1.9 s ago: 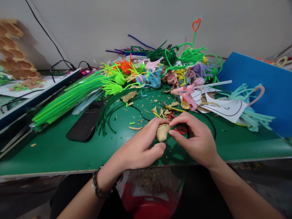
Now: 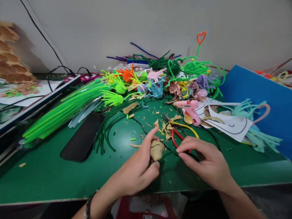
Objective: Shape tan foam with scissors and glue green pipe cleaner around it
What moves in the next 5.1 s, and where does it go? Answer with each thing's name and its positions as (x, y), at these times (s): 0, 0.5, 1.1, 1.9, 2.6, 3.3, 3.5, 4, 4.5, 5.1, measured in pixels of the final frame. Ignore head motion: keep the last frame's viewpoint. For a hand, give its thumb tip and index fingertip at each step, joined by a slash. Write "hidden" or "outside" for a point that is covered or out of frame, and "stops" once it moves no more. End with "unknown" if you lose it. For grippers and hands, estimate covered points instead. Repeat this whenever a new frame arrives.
tan foam piece: (157, 150) (155, 147) (142, 141) (135, 136) (136, 141) (137, 144) (137, 145) (139, 146) (144, 149) (146, 151)
dark green pipe cleaner: (173, 153) (202, 164) (196, 166) (186, 162) (185, 165) (188, 168) (189, 169) (192, 172) (189, 175) (191, 184)
pink hot glue gun: (189, 108) (189, 108) (191, 111) (195, 119) (197, 122) (203, 121) (205, 121) (209, 117) (211, 116) (211, 116)
left hand: (155, 163)/(157, 129) (155, 159)/(157, 126) (142, 153)/(141, 118) (136, 149)/(136, 119) (136, 157)/(139, 123) (136, 160)/(140, 125) (136, 161)/(140, 125) (138, 162)/(140, 140) (141, 162)/(147, 141) (142, 166)/(147, 146)
right hand: (177, 152)/(178, 156) (200, 119)/(207, 119) unknown

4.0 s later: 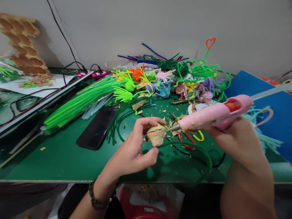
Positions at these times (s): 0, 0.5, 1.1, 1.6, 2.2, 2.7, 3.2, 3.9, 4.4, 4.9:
tan foam piece: (156, 135) (161, 138) (163, 139) (165, 142) (163, 140) (161, 138) (160, 137) (161, 141) (160, 137) (157, 131)
dark green pipe cleaner: (206, 155) (203, 158) (206, 164) (208, 168) (207, 167) (206, 163) (208, 163) (211, 171) (207, 163) (203, 155)
pink hot glue gun: (220, 114) (222, 112) (222, 112) (221, 112) (224, 113) (229, 115) (228, 118) (229, 115) (216, 105) (197, 109)
left hand: (154, 149)/(160, 128) (157, 150)/(165, 130) (158, 152)/(167, 133) (159, 154)/(170, 134) (158, 153)/(168, 134) (155, 151)/(166, 131) (156, 151)/(165, 130) (159, 156)/(165, 132) (157, 152)/(159, 127) (155, 145)/(155, 123)
right hand: (204, 124)/(216, 133) (206, 122)/(215, 131) (207, 122)/(218, 131) (204, 124)/(217, 131) (211, 125)/(221, 134) (212, 127)/(228, 137) (209, 130)/(225, 139) (211, 128)/(226, 138) (200, 117)/(207, 118) (194, 116)/(194, 118)

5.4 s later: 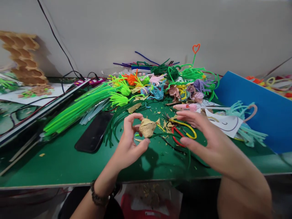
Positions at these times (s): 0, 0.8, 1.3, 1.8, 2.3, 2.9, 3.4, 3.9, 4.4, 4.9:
tan foam piece: (147, 128) (152, 134) (153, 136) (154, 137) (154, 138) (156, 143) (161, 154) (164, 159) (167, 162) (168, 164)
dark green pipe cleaner: (185, 139) (173, 134) (171, 135) (169, 136) (170, 135) (171, 136) (178, 147) (177, 151) (178, 155) (179, 157)
left hand: (147, 138)/(141, 119) (153, 146)/(149, 124) (152, 150)/(147, 129) (153, 151)/(149, 130) (153, 153)/(148, 131) (155, 158)/(150, 138) (156, 170)/(154, 151) (160, 175)/(158, 159) (160, 174)/(158, 164) (160, 176)/(158, 164)
right hand: (179, 138)/(177, 115) (170, 136)/(177, 135) (168, 134)/(176, 134) (167, 135)/(175, 135) (172, 134)/(174, 133) (172, 136)/(177, 136) (178, 145)/(183, 142) (178, 141)/(177, 141) (178, 143)/(177, 144) (177, 143)/(176, 144)

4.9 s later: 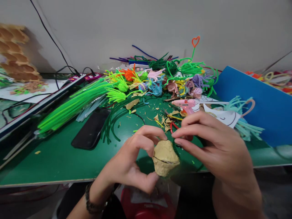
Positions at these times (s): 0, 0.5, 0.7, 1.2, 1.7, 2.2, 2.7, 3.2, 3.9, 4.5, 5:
tan foam piece: (165, 158) (167, 162) (166, 161) (163, 157) (167, 162) (167, 165) (176, 180) (175, 177) (171, 163) (173, 171) (176, 178)
dark green pipe cleaner: (177, 151) (179, 155) (179, 155) (176, 155) (178, 158) (180, 164) (190, 178) (191, 179) (184, 158) (186, 162) (193, 174)
left hand: (158, 171)/(155, 159) (162, 178)/(153, 163) (161, 178)/(152, 161) (155, 174)/(152, 152) (158, 178)/(156, 157) (157, 181)/(157, 156) (172, 202)/(163, 162) (165, 196)/(167, 163) (168, 189)/(163, 140) (167, 192)/(166, 144) (166, 199)/(168, 152)
right hand: (175, 137)/(174, 139) (176, 140)/(176, 141) (176, 140)/(176, 142) (172, 140)/(175, 144) (173, 144)/(176, 148) (174, 148)/(177, 151) (181, 160)/(185, 157) (183, 165)/(184, 157) (174, 143)/(178, 142) (180, 150)/(183, 147) (190, 163)/(191, 156)

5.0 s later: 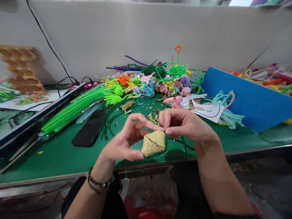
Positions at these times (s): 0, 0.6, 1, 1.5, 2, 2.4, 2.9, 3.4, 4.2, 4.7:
tan foam piece: (154, 143) (156, 145) (155, 146) (146, 123) (150, 117) (149, 124) (148, 125) (145, 120) (142, 117) (139, 115)
dark green pipe cleaner: (167, 140) (168, 145) (168, 146) (176, 130) (178, 136) (183, 144) (179, 138) (134, 157) (122, 158) (103, 155)
pink hot glue gun: (175, 102) (175, 102) (175, 102) (175, 102) (175, 102) (175, 102) (175, 102) (176, 103) (187, 91) (182, 98)
left hand: (147, 159)/(147, 125) (147, 154)/(152, 113) (146, 156)/(154, 115) (138, 127)/(147, 112) (154, 132)/(147, 110) (155, 131)/(151, 115) (154, 133)/(149, 121) (149, 125)/(142, 113) (145, 121)/(139, 107) (141, 117)/(136, 107)
right hand: (164, 132)/(169, 131) (167, 137)/(171, 133) (166, 140)/(170, 136) (158, 121)/(160, 122) (157, 116)/(159, 119) (155, 118)/(157, 123) (156, 117)/(157, 115) (182, 104)/(184, 109) (183, 96)/(188, 92) (178, 105)/(183, 102)

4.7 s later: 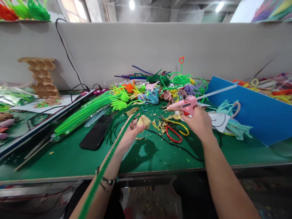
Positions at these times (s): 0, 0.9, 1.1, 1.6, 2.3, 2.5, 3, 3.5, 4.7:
tan foam piece: (144, 122) (145, 123) (148, 130) (150, 132) (148, 127) stops
dark green pipe cleaner: (109, 158) (97, 161) (97, 159) (95, 159) (84, 153) (110, 158) (113, 159) (115, 159) (105, 156)
pink hot glue gun: (185, 106) (183, 107) (182, 107) (186, 106) (190, 105) (193, 106) (186, 108) stops
left hand: (146, 124)/(141, 113) (148, 128)/(148, 118) (148, 137)/(155, 125) (151, 138)/(157, 123) (150, 131)/(151, 120) (149, 130)/(149, 117) (152, 131)/(152, 119) stops
right hand: (181, 113)/(187, 110) (177, 116)/(181, 115) (176, 118)/(179, 116) (178, 117)/(183, 116) (179, 115)/(184, 111) (180, 117)/(186, 111) (181, 119)/(180, 114) (181, 120)/(181, 116) (185, 120)/(181, 115)

